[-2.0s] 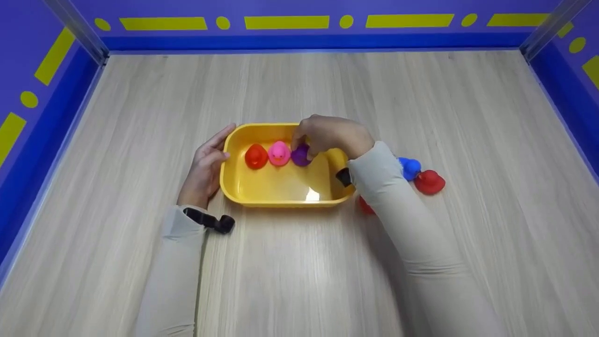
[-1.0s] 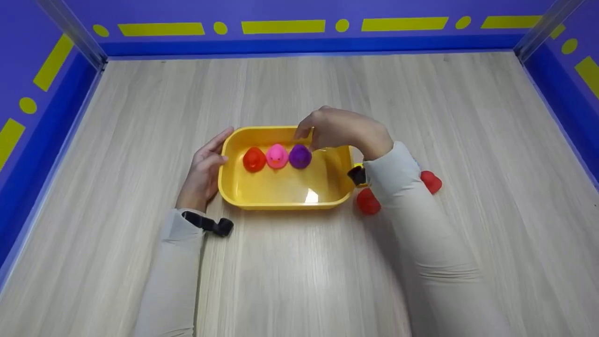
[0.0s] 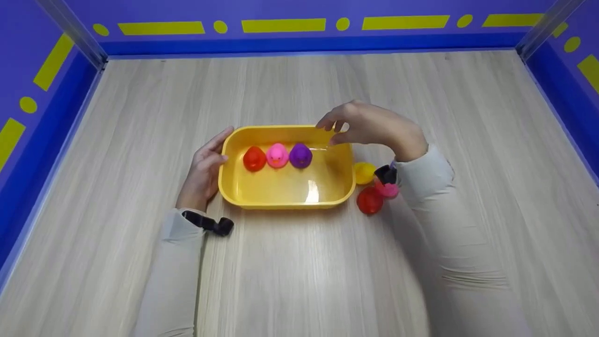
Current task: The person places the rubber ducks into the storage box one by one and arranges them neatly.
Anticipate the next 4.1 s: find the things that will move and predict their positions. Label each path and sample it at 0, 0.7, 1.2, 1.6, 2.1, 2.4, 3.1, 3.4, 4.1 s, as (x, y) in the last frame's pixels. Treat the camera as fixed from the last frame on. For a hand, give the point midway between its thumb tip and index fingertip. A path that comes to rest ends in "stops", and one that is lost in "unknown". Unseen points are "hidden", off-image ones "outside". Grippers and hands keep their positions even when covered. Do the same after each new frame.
right hand: (329, 143) (350, 143) (363, 146) (373, 150) (390, 158) (397, 162) (403, 170) stops

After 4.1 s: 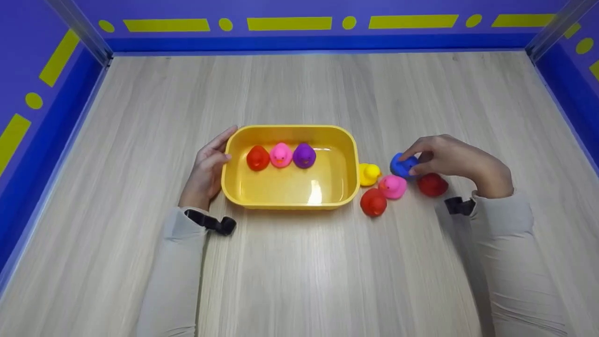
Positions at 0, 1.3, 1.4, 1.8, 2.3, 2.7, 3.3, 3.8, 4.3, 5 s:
blue rubber duck: (403, 166) (394, 151) (392, 150) (386, 146) (379, 140) (370, 136) (352, 134) (336, 140) (327, 147) (325, 155)
right hand: (408, 171) (401, 158) (400, 157) (391, 153) (383, 149) (375, 146) (358, 145) (341, 148) (332, 154) (331, 158)

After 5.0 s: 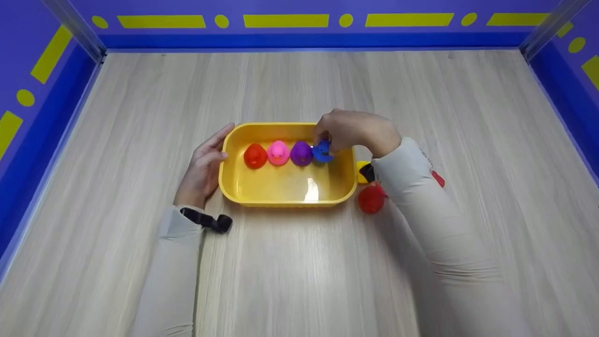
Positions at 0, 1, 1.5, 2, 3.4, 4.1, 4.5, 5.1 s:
right hand: (328, 156) (330, 158) (333, 160) (333, 154) (371, 157) (383, 165) (385, 171) (388, 181)

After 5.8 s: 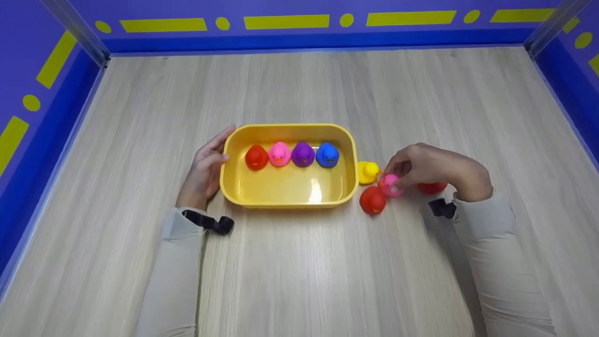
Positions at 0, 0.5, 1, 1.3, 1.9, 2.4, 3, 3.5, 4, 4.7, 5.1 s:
pink rubber duck: (390, 185) (391, 182) (392, 175) (392, 169) (386, 159) (374, 149) (347, 143) (320, 148) (295, 158) (269, 168) (262, 175)
right hand: (392, 188) (395, 185) (395, 179) (394, 174) (389, 166) (378, 157) (355, 150) (326, 154) (299, 165) (274, 174) (268, 179)

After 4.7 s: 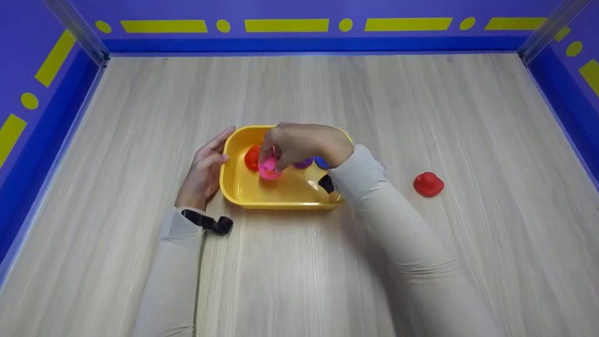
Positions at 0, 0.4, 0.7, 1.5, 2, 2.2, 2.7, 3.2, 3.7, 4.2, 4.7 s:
pink rubber duck: (270, 168) (262, 176) (259, 178) stops
right hand: (273, 175) (267, 180) (264, 181) (260, 187) (260, 188) (260, 187) (260, 185) (267, 178) (283, 171) (300, 166) (315, 160)

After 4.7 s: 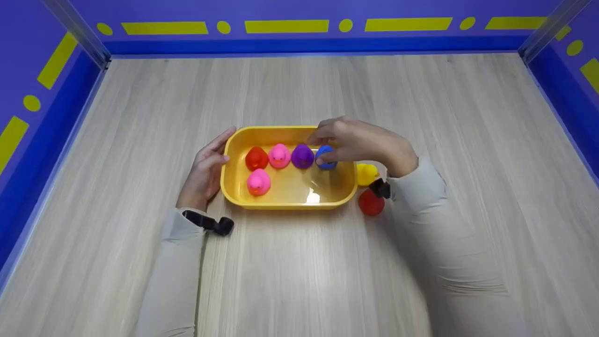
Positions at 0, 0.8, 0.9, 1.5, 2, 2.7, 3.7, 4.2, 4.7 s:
red rubber duck: (428, 185) (428, 185) (428, 185) (428, 185) (428, 185) (428, 185) (427, 182) (421, 176) (414, 170)
right hand: (315, 160) (352, 163) (355, 164) (383, 165) (402, 168) (421, 178) (426, 186) (422, 182) (415, 176)

